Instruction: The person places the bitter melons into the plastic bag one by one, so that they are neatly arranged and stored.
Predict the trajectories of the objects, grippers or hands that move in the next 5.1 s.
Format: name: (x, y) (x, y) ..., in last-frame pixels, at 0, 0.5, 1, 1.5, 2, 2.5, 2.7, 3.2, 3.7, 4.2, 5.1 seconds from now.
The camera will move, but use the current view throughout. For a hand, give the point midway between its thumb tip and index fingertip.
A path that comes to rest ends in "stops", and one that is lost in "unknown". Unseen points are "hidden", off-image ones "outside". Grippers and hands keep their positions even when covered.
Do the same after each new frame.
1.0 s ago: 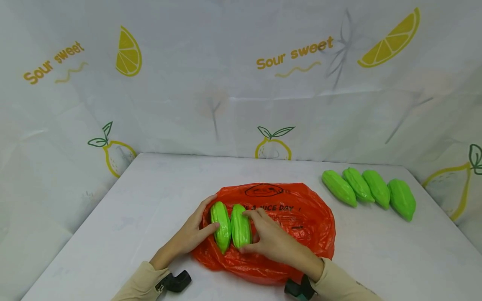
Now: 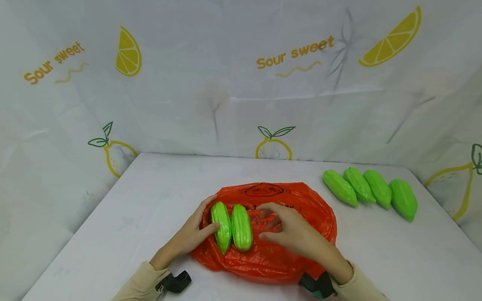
right hand: (264, 225) (278, 214) (295, 204) (307, 197) (323, 186) (333, 182) (336, 182) (341, 185) (343, 188) (345, 190) (345, 197)

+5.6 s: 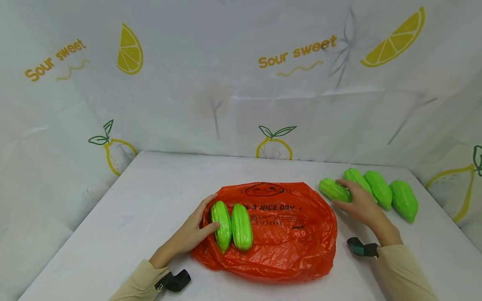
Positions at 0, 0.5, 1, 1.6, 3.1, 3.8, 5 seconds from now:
green bitter melon: (336, 191) (335, 192) (337, 190) (338, 187) (334, 182) (319, 188) (287, 201)
right hand: (341, 192) (338, 194) (342, 191) (342, 186) (338, 178) (323, 181) (290, 196)

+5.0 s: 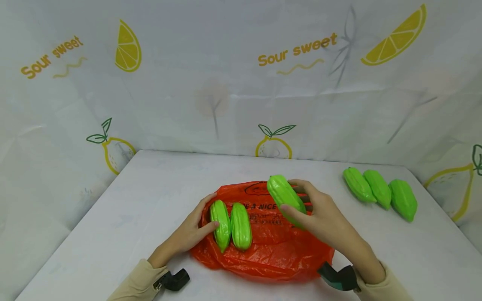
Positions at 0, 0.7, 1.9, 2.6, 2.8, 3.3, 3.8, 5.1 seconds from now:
green bitter melon: (287, 201) (271, 213) (260, 223) stops
right hand: (289, 195) (273, 206) (266, 219) (267, 221) (270, 219) (278, 213) (290, 207) (327, 180)

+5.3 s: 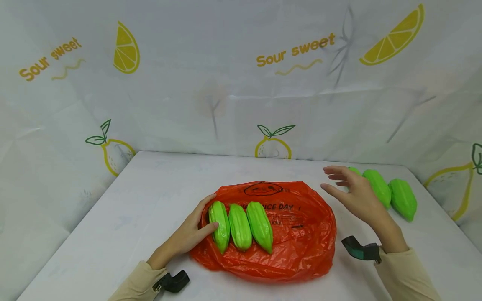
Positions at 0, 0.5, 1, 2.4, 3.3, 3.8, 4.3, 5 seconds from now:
green bitter melon: (355, 173) (355, 173) (355, 173) (356, 182) (351, 184) (348, 186) (346, 188) (345, 190)
right hand: (329, 179) (338, 177) (347, 178) (363, 186) (362, 186) (356, 188) (352, 188) (350, 189)

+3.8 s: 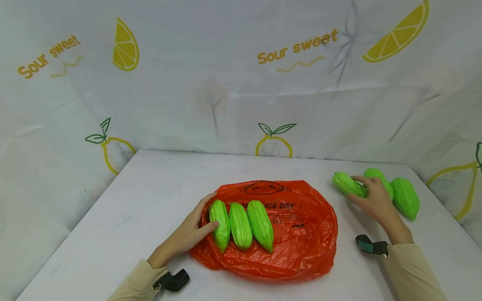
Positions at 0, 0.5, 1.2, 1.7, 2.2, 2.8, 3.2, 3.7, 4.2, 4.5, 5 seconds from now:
green bitter melon: (350, 186) (348, 188) (348, 190) (348, 190) (347, 187) (344, 185) (347, 181) (341, 181) (331, 185) (324, 187) (307, 194)
right hand: (358, 187) (353, 187) (352, 188) (351, 184) (350, 179) (348, 174) (352, 171) (346, 170) (336, 173) (328, 175) (310, 183)

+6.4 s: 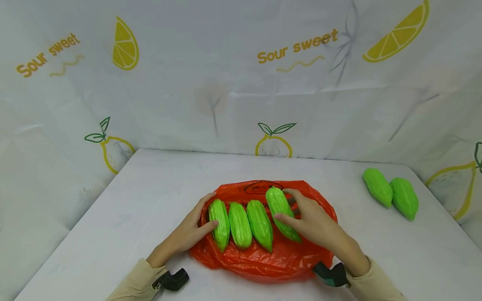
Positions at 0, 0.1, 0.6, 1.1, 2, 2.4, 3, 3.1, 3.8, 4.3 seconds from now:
green bitter melon: (282, 213) (281, 215) (279, 220) stops
right hand: (284, 205) (283, 206) (282, 210) (282, 214) (288, 210) (293, 207) (309, 196) (312, 193) (330, 180) (346, 176)

